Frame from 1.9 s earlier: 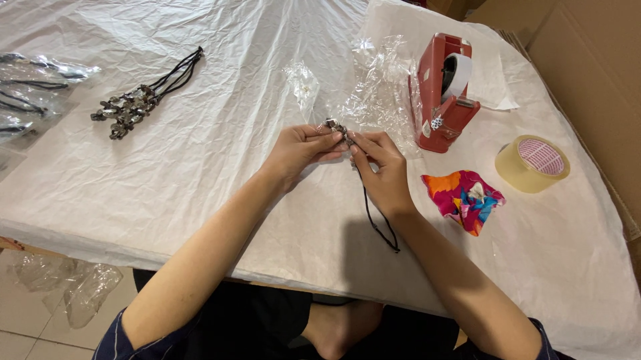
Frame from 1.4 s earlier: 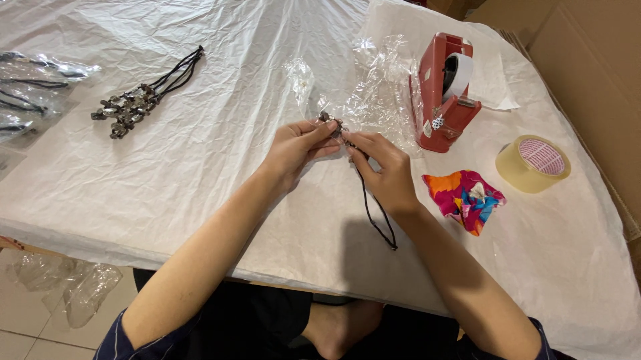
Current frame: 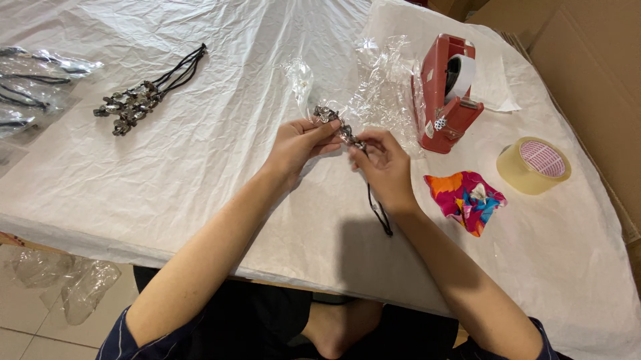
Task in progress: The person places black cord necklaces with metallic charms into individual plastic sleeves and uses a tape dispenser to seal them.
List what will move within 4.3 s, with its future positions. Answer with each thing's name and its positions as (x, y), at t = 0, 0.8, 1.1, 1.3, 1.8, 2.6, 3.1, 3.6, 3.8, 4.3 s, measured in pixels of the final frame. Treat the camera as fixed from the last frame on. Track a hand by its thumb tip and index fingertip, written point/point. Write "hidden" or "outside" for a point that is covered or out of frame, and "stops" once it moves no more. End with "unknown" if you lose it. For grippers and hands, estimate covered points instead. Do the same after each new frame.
black cord necklace with metallic charms: (356, 144) (365, 144) (359, 147) (363, 142) (358, 143) (346, 141) (341, 144) (344, 134) stops
clear plastic sleeve: (304, 98) (314, 101) (312, 103) (309, 100) (310, 97) (295, 96) (294, 99) (287, 99) (289, 95) (279, 91)
left hand: (340, 123)/(338, 127) (351, 138)/(350, 141) (345, 130)/(343, 134) (344, 128)/(346, 130) (346, 123)/(347, 131) (335, 117)/(342, 130) (335, 119)/(339, 135) (336, 123)/(337, 135) (335, 124)/(335, 134) (330, 117)/(331, 123)
right hand: (352, 151)/(361, 134) (358, 145)/(369, 141) (351, 148)/(358, 140) (358, 144)/(365, 135) (357, 144)/(354, 135) (346, 147)/(347, 132) stops

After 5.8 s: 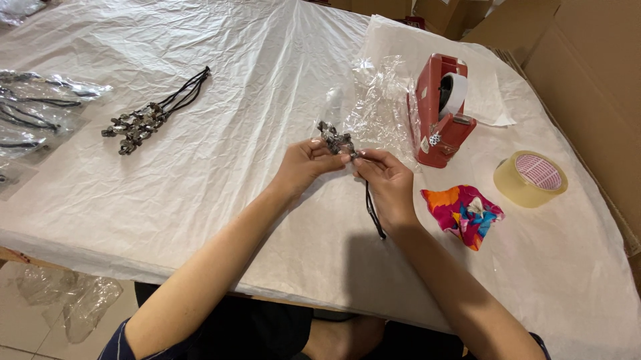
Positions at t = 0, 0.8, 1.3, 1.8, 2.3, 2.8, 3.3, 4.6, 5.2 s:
black cord necklace with metallic charms: (354, 154) (384, 146) (359, 130) (379, 168) (380, 147) (327, 145) (415, 136) (347, 224) (352, 222)
clear plastic sleeve: (333, 118) (372, 156) (354, 174) (355, 198) (350, 214) (317, 218) (387, 220) (304, 212) (305, 200)
left hand: (353, 159)/(341, 149) (326, 131)/(323, 147) (369, 142)/(376, 140) (372, 169)/(375, 145) (388, 106)/(399, 94) (336, 62)/(350, 59) (345, 133)/(351, 113) (306, 194)/(312, 182) (364, 258)/(371, 238)
right hand: (358, 161)/(363, 150) (390, 150)/(394, 135) (400, 137)/(369, 58) (418, 118)/(399, 110) (449, 64)/(455, 8) (375, 166)/(366, 132) (437, 64)/(445, 60) (409, 243)/(409, 221) (402, 262)/(397, 252)

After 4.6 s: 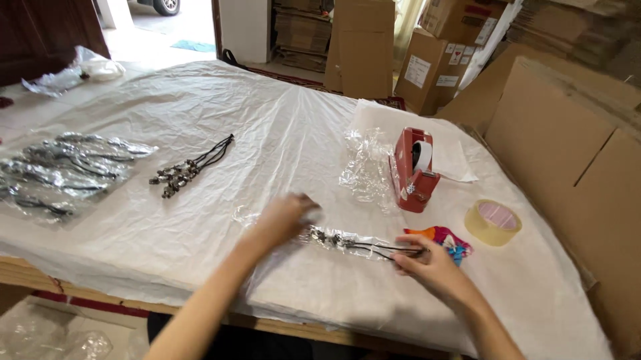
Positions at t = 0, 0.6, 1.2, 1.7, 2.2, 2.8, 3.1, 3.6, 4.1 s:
black cord necklace with metallic charms: (346, 243) (349, 238) (346, 237) (349, 239) (375, 185) (384, 175) (379, 187) (382, 187) (374, 194)
clear plastic sleeve: (311, 233) (312, 220) (314, 219) (313, 221) (359, 210) (377, 191) (371, 193) stops
left hand: (313, 218)/(317, 209) (360, 265)/(365, 250) (375, 293)/(368, 257) (364, 279)/(365, 251) (376, 168)/(376, 159) (392, 124)/(392, 121) (386, 123)/(386, 118) (386, 117)/(386, 114) (388, 137)/(383, 117)
right hand: (395, 256)/(395, 241) (391, 272)/(387, 265) (385, 279)/(370, 258) (380, 264)/(371, 244) (406, 152)/(403, 128) (407, 82)/(417, 74) (396, 108)/(403, 102) (404, 92)/(404, 85) (397, 114)/(399, 103)

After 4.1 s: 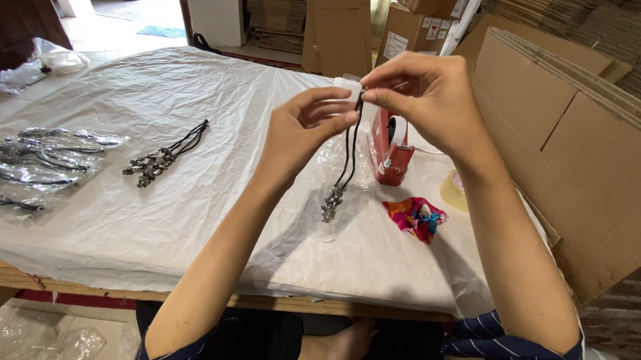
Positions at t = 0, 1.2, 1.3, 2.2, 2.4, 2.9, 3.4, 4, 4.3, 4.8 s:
black cord necklace with metallic charms: (346, 176) (339, 194) (338, 195) (327, 159) (359, 135) (346, 149) (319, 165) (318, 206) (310, 206) (305, 212)
clear plastic sleeve: (342, 172) (342, 161) (340, 165) (306, 152) (340, 137) (332, 160) (318, 167) (317, 201) (310, 202) (305, 207)
left hand: (355, 118)/(350, 98) (352, 139)/(350, 124) (353, 145)/(351, 131) (241, 126)/(235, 121) (256, 161)/(233, 159) (275, 174)/(265, 155) (302, 156)/(306, 145) (290, 170)/(286, 172) (299, 168)/(294, 164) (297, 155)/(293, 145)
right hand: (362, 94)/(363, 83) (367, 77)/(369, 72) (364, 80)/(366, 75) (359, 189)/(366, 169) (389, 143)/(399, 129) (382, 129)/(385, 117) (340, 191)/(331, 187) (332, 204)/(334, 203) (306, 206)/(304, 193) (304, 205)/(303, 191)

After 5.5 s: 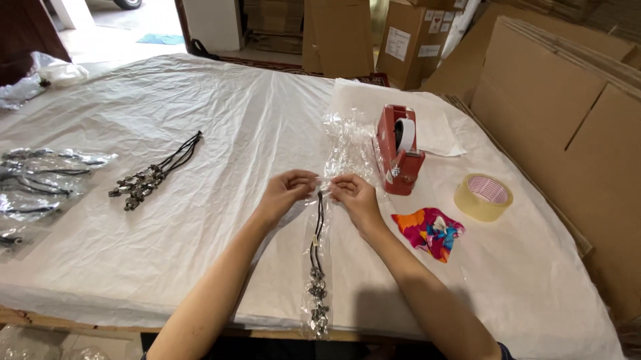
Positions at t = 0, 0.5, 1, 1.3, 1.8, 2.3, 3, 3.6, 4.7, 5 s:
black cord necklace with metallic charms: (317, 266) (317, 263) (318, 261) (315, 256) (313, 249) (311, 244) (308, 240) (308, 242) (307, 232) (309, 228)
clear plastic sleeve: (317, 260) (317, 258) (318, 256) (315, 250) (313, 244) (311, 240) (309, 237) (309, 239) (308, 228) (310, 225)
left hand: (317, 184)/(315, 172) (315, 181)/(317, 171) (314, 184)/(317, 182) (305, 176)/(310, 175) (309, 176)/(308, 170) (308, 175)/(307, 166) (301, 182)/(300, 167) (298, 177)/(291, 167) (297, 169)/(289, 161) (303, 171)/(296, 161)
right hand: (328, 185)/(334, 177) (330, 182)/(332, 172) (327, 188)/(324, 180) (320, 199)/(315, 188) (335, 176)/(323, 172) (320, 189)/(317, 179) (310, 169)/(315, 164) (302, 174)/(309, 166) (308, 174)/(315, 166) (311, 172)/(314, 166)

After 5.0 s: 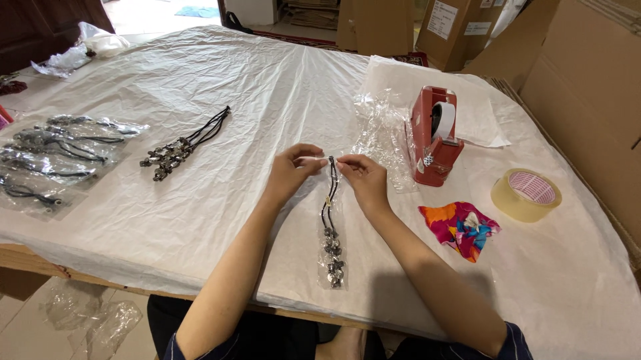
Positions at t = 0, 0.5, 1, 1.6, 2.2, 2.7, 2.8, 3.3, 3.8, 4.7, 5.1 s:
left hand: (328, 163)/(321, 151) (324, 166)/(323, 158) (321, 161)/(321, 152) (320, 167)/(317, 147) (317, 170)/(316, 149) (314, 178)/(315, 165) (315, 178)/(317, 167) (318, 186)/(322, 173) (320, 182)/(327, 171) (316, 186)/(324, 175) (315, 186)/(323, 175)
right hand: (336, 164)/(340, 158) (336, 165)/(338, 159) (333, 169)/(336, 161) (332, 170)/(338, 162) (331, 175)/(333, 156) (329, 183)/(324, 167) (330, 184)/(326, 168) (330, 187)/(325, 173) (390, 143)/(396, 137) (448, 137)/(449, 143) (451, 140)/(452, 149)

